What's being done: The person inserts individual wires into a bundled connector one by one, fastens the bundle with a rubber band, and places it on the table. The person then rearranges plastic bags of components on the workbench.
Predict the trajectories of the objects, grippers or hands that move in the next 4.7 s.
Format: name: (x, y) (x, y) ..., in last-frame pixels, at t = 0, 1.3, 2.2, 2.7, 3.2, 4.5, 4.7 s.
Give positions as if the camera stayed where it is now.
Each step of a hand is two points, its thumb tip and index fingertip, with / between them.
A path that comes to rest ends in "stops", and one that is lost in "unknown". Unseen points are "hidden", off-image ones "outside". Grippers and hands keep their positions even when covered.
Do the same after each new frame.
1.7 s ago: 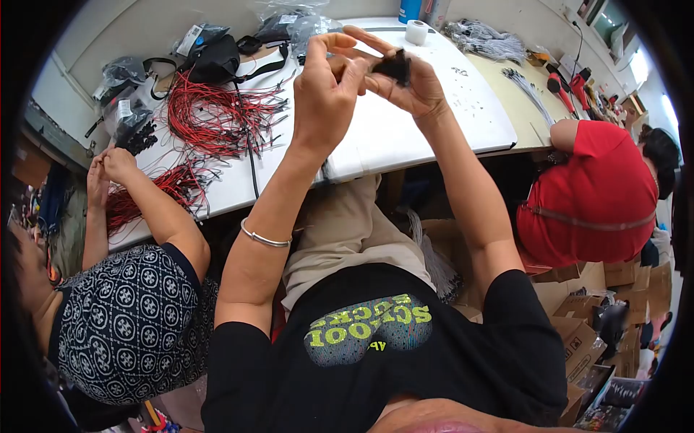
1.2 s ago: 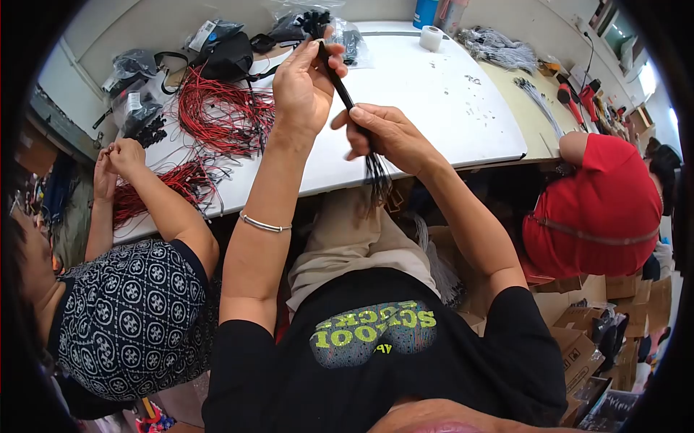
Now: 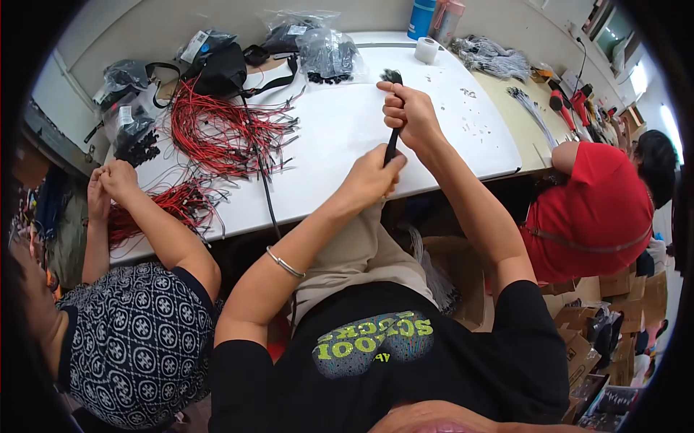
black wire bundle with orange ends: (393, 141) (404, 60) stops
left hand: (402, 157)/(400, 158) (327, 90)/(332, 86) (318, 73)/(307, 52) (287, 79)/(282, 68) (299, 72)/(290, 77) (369, 99)/(366, 86) (453, 178)/(452, 173)
right hand: (400, 77)/(386, 76) (493, 118)/(482, 107) (463, 271)/(460, 269) (450, 245)/(449, 240) (431, 255)/(428, 251) (430, 271)/(427, 274) (436, 284)/(434, 288)

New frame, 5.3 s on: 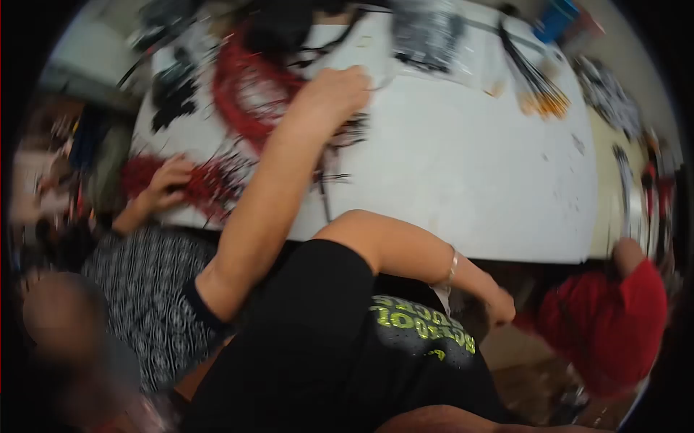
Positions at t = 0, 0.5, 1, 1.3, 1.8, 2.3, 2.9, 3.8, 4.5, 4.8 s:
left hand: (489, 331)/(489, 324) (473, 316)/(474, 313) (461, 314)/(461, 308) (505, 359)/(508, 353) (621, 231)/(653, 137) (349, 22)/outside (356, 0)/(346, 2) (421, 11)/(396, 8) (477, 61)/(467, 27) (476, 61)/(465, 29)
right hand: (439, 329)/(433, 330) (295, 343)/(290, 338) (458, 382)/(450, 371) (523, 332)/(525, 315) unknown

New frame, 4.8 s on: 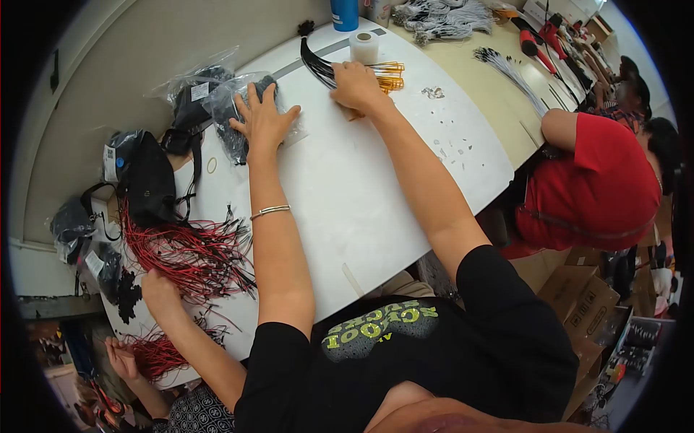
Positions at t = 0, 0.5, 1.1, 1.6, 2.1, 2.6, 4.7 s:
black wire bundle with orange ends: (342, 76) (360, 65) (337, 59) (331, 61) (337, 62) stops
left hand: (296, 110)/(271, 89) (291, 105)/(270, 90) (288, 103)/(271, 92) (250, 74)/(241, 68) (341, 125)/(344, 93) outside outside
right hand: (336, 90)/(337, 70) (386, 65)/(383, 40) (367, 56)/(364, 35) (292, 79)/(290, 74) (303, 105)/(307, 105) (548, 246)/(539, 255) (468, 177)/(474, 158)

